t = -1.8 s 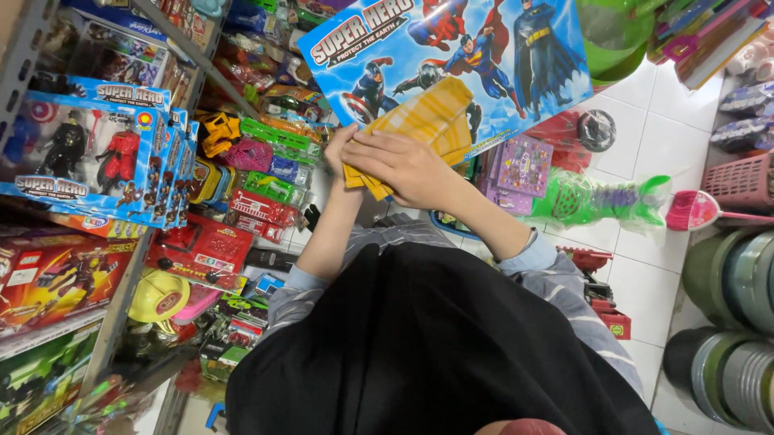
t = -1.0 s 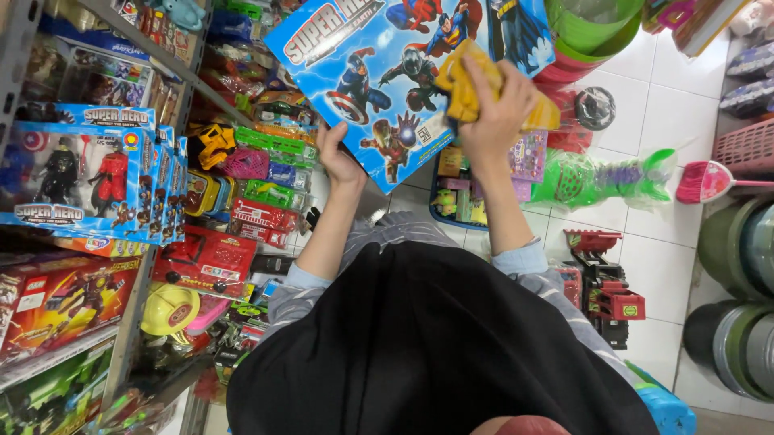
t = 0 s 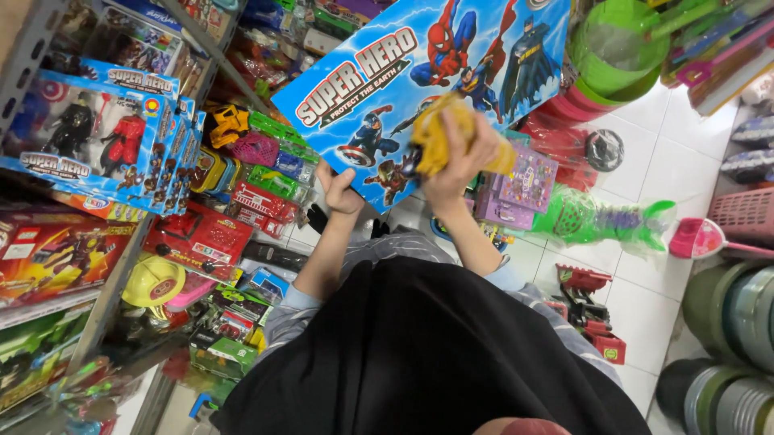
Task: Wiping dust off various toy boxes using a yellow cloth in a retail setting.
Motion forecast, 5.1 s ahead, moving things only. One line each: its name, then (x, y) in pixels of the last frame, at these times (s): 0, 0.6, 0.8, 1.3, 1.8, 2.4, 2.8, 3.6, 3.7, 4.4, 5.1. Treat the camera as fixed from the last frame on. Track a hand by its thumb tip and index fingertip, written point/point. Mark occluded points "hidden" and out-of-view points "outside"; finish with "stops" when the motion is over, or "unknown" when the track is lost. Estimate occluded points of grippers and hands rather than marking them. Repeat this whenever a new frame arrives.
yellow checked cloth: (452, 137) (450, 40) (476, 42) (337, 131) (276, 28) (155, 43) (74, 34) (194, 3) outside outside outside
blue Super Hero toy box: (423, 87) (379, 92) (360, 92) (316, 66) (248, 34) outside outside outside outside outside outside
left hand: (347, 172)/(344, 140) (318, 187)/(310, 149) (306, 185)/(296, 146) (264, 161)/(251, 124) (185, 132)/(161, 94) (59, 80)/(38, 37) (30, 56)/outside outside outside outside outside
right hand: (425, 136)/(449, 110) (419, 42)/outside (457, 28)/outside (326, 134)/(318, 104) (244, 28)/outside (140, 68)/(116, 28) (65, 71)/(21, 28) outside outside outside outside

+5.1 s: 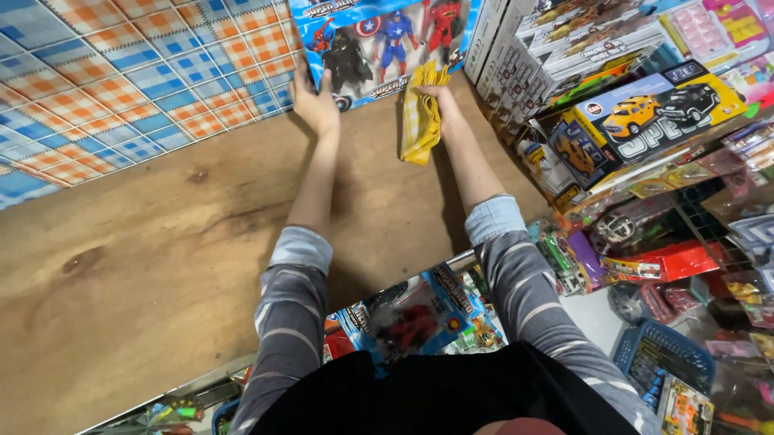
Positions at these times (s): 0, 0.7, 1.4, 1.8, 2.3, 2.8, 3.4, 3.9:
yellow checked cloth: (422, 115) (421, 111) (510, 217) (570, 355) (521, 338) (588, 420) outside outside
blue Super Hero toy box: (385, 42) (370, 51) hidden hidden hidden hidden hidden hidden
blue Super Hero toy box: (405, 317) (405, 317) (405, 317) (405, 317) (429, 296) (480, 321) outside outside
left hand: (327, 72)/(299, 57) (313, 75)/(280, 63) unknown
right hand: (419, 88)/(408, 82) (416, 84)/(408, 78) (511, 179)/(486, 177) (554, 319)/(556, 297) (508, 301)/(514, 301) (610, 381)/(611, 375) outside outside

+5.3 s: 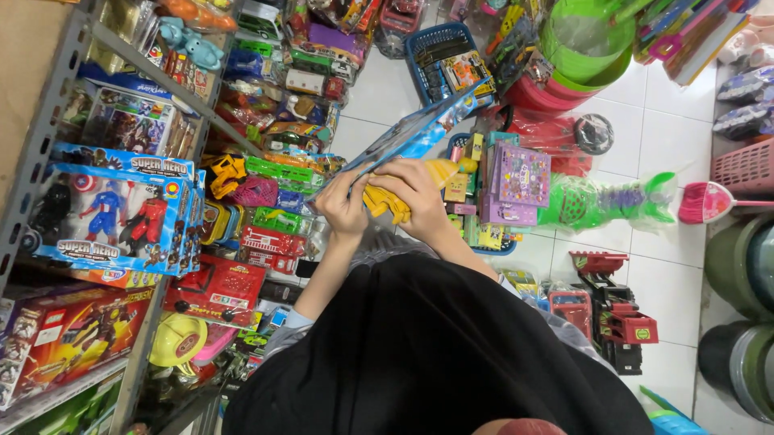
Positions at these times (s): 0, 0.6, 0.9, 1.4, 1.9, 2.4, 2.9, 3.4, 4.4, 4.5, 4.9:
yellow checked cloth: (402, 191) (405, 171) (400, 171) (382, 190) (332, 181) (393, 158) (324, 173) (457, 139) (471, 112) (456, 119) (409, 131)
blue Super Hero toy box: (411, 138) (403, 143) (409, 149) (373, 178) (301, 154) (238, 162) (234, 157) (309, 127) (363, 127) (366, 124) (377, 111)
left hand: (364, 171)/(364, 164) (348, 163)/(349, 164) (354, 162)/(357, 161) (380, 214)/(359, 174) (324, 192)/(305, 163) (277, 195)/(252, 164) (274, 191)/(258, 161) (288, 171)/(267, 138) (330, 172)/(308, 145) (335, 169)/(313, 142) (348, 162)/(331, 131)
right hand: (384, 199)/(374, 177) (401, 171)/(399, 148) (376, 174)/(382, 155) (358, 199)/(364, 177) (310, 195)/(302, 177) (377, 160)/(366, 141) (305, 177)/(300, 163) (447, 139)/(444, 115) (461, 112)/(463, 98) (439, 118)/(440, 108) (372, 154)/(367, 142)

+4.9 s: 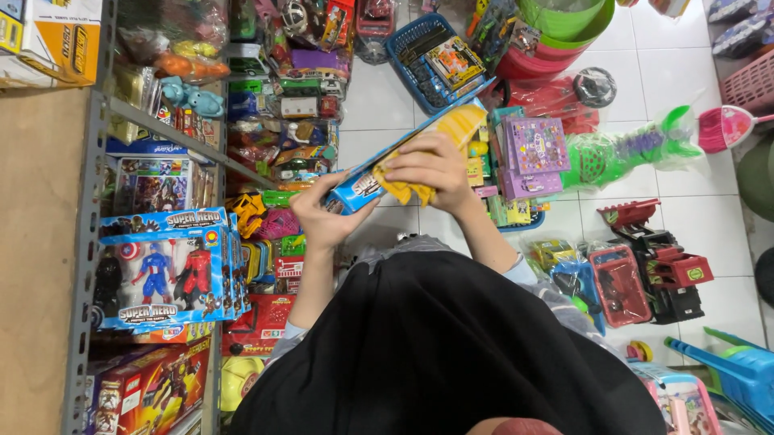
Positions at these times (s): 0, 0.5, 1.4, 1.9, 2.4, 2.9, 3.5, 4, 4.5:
yellow checked cloth: (426, 155) (478, 121) (489, 109) (489, 130) (487, 129) (474, 139) (487, 138) (471, 139) (427, 161)
blue Super Hero toy box: (405, 155) (379, 169) (389, 166) (392, 165) (386, 167) (355, 143) (377, 172) (359, 151) (318, 115)
left hand: (373, 197)/(349, 173) (340, 213)/(313, 188) (342, 218)/(315, 193) (328, 221)/(299, 195) (326, 214)/(297, 191) (286, 213)/(247, 184) (315, 224)/(288, 198) (302, 217)/(263, 191) (316, 211)/(302, 177)
right hand: (396, 186)/(389, 176) (465, 132)/(458, 112) (479, 104)/(484, 94) (489, 108)/(496, 92) (492, 113)/(499, 97) (471, 121)/(477, 107) (487, 122)/(492, 108) (481, 126)/(483, 113) (416, 165)/(431, 137)

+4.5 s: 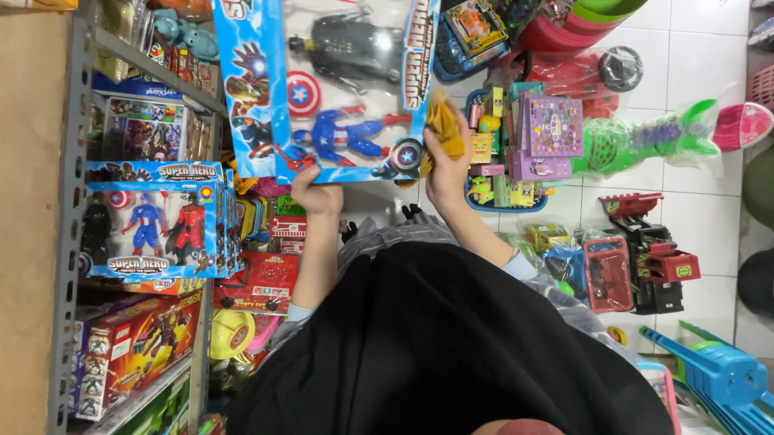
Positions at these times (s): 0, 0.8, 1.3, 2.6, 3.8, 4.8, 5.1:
yellow checked cloth: (440, 133) (501, 10) (447, 112) (532, 69) (469, 68) (402, 77) (499, 10)
blue Super Hero toy box: (329, 66) (362, 83) (332, 46) (389, 71) (351, 71) (386, 92) (367, 82)
left hand: (316, 171)/(305, 133) (308, 183)/(308, 132) (335, 127)/(319, 92) (366, 130)/(370, 123) (371, 135)/(346, 112) (410, 172)/(385, 134) (401, 170)/(375, 140)
right hand: (428, 136)/(449, 107) (482, 4)/outside (446, 110)/(462, 85) (522, 77)/(540, 56) (430, 102)/(421, 61) (380, 103)/(371, 62) outside

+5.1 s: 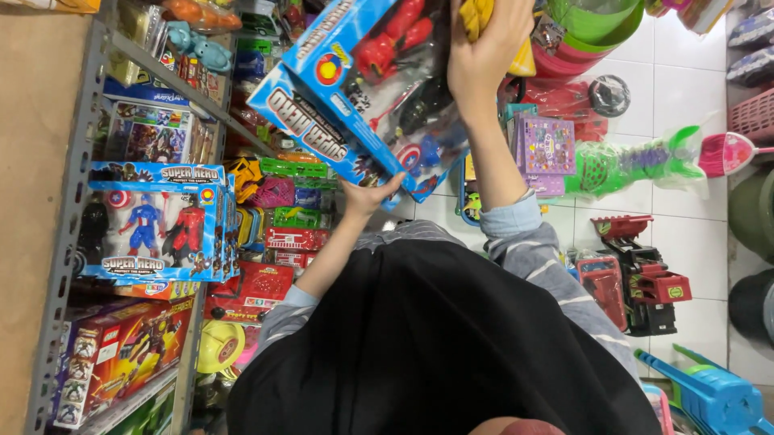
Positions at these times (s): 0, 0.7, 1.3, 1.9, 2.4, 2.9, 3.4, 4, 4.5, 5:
yellow checked cloth: (493, 27) hidden hidden (426, 128) (390, 155) (445, 121) (317, 141) (353, 95) (366, 70) outside
blue Super Hero toy box: (369, 91) (475, 97) (381, 77) (400, 16) (362, 23) (356, 87) (347, 101) (360, 78) (391, 29) (393, 44)
left hand: (400, 174)/(375, 146) (389, 138)/(392, 120) (295, 92)/(280, 67) (407, 119)/(369, 80) (322, 84)/(294, 63) (296, 123)/(276, 102) (297, 159)/(273, 138) (303, 145)/(281, 123) (322, 113)/(302, 93) (321, 113)/(306, 86)
right hand: (455, 7)/outside (472, 74)/(491, 40) (528, 92)/(520, 67) (478, 91)/(455, 70) (400, 119)/(406, 95) (438, 123)/(472, 101) (292, 162)/(291, 147) (333, 106)/(323, 83) (330, 98)/(318, 80) outside

